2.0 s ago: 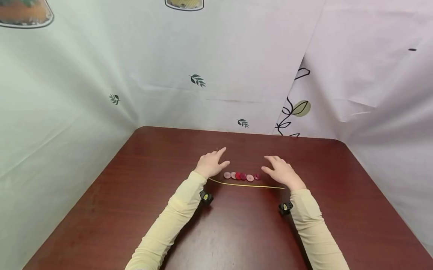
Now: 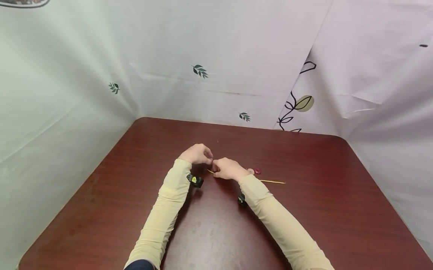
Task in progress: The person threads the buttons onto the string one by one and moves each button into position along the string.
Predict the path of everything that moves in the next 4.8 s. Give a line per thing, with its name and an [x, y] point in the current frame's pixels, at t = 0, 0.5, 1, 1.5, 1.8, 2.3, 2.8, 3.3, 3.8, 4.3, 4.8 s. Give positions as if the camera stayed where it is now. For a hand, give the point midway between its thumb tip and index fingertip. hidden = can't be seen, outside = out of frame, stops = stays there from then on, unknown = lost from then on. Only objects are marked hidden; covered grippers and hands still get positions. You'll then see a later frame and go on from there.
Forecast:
yellow string: [267, 181] [267, 181] [244, 180] [259, 177] [260, 177] [261, 177] [260, 177] [259, 177] [258, 177] stops
pale pink button: hidden hidden [220, 155] [228, 151] [229, 151] [230, 151] [231, 151] [232, 151] stops
left hand: [208, 162] [208, 162] [218, 158] [225, 154] [226, 154] [228, 153] stops
right hand: [211, 176] [217, 175] [227, 167] [231, 157] stops

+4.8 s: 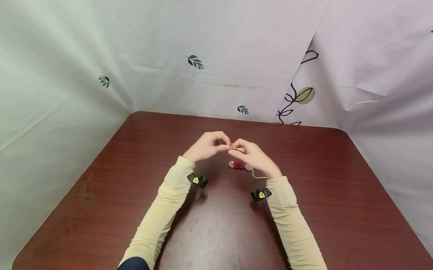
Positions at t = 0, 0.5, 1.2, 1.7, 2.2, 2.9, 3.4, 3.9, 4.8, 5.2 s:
yellow string: [254, 174] [254, 173] [256, 170] [253, 165] [256, 162] [249, 151] [250, 152] [249, 153] [244, 157] [242, 160]
pale pink button: [232, 146] [231, 145] [234, 146] [239, 147] [244, 148] [252, 149] [253, 151] [257, 153] [265, 157] [269, 160]
left hand: [227, 148] [226, 148] [223, 143] [219, 145] [217, 146] [212, 147] [210, 149] [208, 148] [202, 154] [200, 156]
right hand: [228, 152] [227, 148] [230, 149] [235, 149] [241, 150] [249, 152] [250, 155] [254, 155] [264, 160] [268, 164]

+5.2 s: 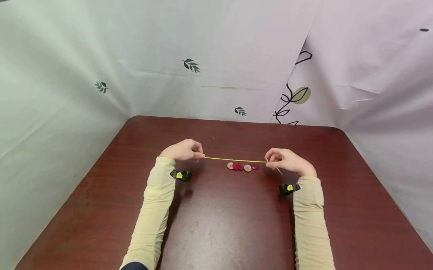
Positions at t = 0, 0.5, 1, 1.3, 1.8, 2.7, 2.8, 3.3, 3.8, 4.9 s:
yellow string: [240, 160] [239, 163] [239, 167] [240, 168] [240, 168] [240, 171] [240, 171] [240, 171] [244, 173] [247, 172]
pale pink button: [267, 160] [269, 163] [272, 170] stops
left hand: [198, 158] [195, 162] [195, 163] [197, 164] [195, 164] [205, 158] [208, 156] [225, 152] [226, 151] [234, 171]
right hand: [266, 164] [267, 167] [270, 172] [270, 173] [271, 174] [265, 153] [259, 149] [227, 148] [230, 153] [236, 156]

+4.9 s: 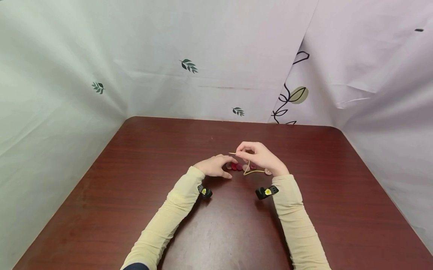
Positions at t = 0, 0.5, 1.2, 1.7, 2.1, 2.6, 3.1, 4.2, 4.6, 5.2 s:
pale pink button: [229, 166] [227, 167] [225, 164] [227, 157] [229, 152] [229, 149] [230, 150] [233, 151] stops
left hand: [232, 172] [230, 169] [226, 167] [229, 161] [229, 154] [228, 152] [229, 152] [231, 152] stops

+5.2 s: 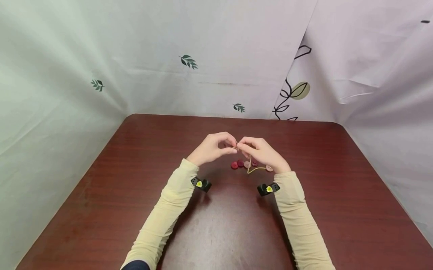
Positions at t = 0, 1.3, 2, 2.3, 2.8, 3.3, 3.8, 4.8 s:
yellow string: [248, 171] [250, 169] [254, 165] [258, 162] [260, 162] [243, 152] [244, 153] [246, 155]
pale pink button: [237, 149] [237, 150] [243, 148] [245, 150] [247, 150] [249, 152] [253, 155] [259, 159]
left hand: [234, 150] [231, 149] [228, 146] [225, 143] [229, 148] [228, 145] [227, 145] [223, 144]
right hand: [236, 149] [237, 151] [242, 152] [244, 152] [246, 153] [248, 155] [253, 158] [259, 162]

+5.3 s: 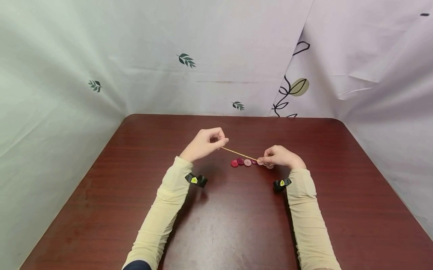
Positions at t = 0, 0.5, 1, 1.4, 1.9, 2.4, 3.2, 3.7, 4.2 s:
yellow string: [245, 156] [244, 158] [242, 164] [243, 167] [252, 163] [259, 159] [261, 162] stops
left hand: [222, 143] [222, 145] [223, 147] [228, 147] [230, 145] [233, 154] [233, 169] [229, 169] [231, 163]
right hand: [263, 164] [264, 166] [264, 160] [243, 137] [232, 146] [241, 150] [244, 154] stops

